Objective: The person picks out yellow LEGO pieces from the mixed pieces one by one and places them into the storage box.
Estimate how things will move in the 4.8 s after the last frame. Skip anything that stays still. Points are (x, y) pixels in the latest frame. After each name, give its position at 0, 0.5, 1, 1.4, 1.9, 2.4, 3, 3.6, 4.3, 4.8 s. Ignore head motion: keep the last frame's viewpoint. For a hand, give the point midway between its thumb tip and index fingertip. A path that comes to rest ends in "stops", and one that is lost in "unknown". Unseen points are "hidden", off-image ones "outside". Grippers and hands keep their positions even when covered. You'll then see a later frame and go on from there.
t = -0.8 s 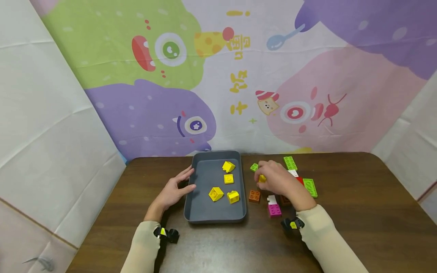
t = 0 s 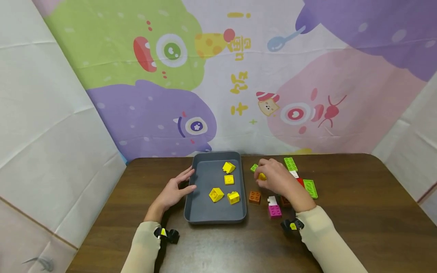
small yellow LEGO brick: (262, 177) (261, 178) (261, 168) (257, 170) (246, 169) (236, 169) (226, 166) (217, 169) (215, 174) (216, 180)
right hand: (253, 179) (251, 180) (252, 172) (248, 174) (238, 175) (230, 174) (220, 171) (212, 174) (210, 177) (212, 184)

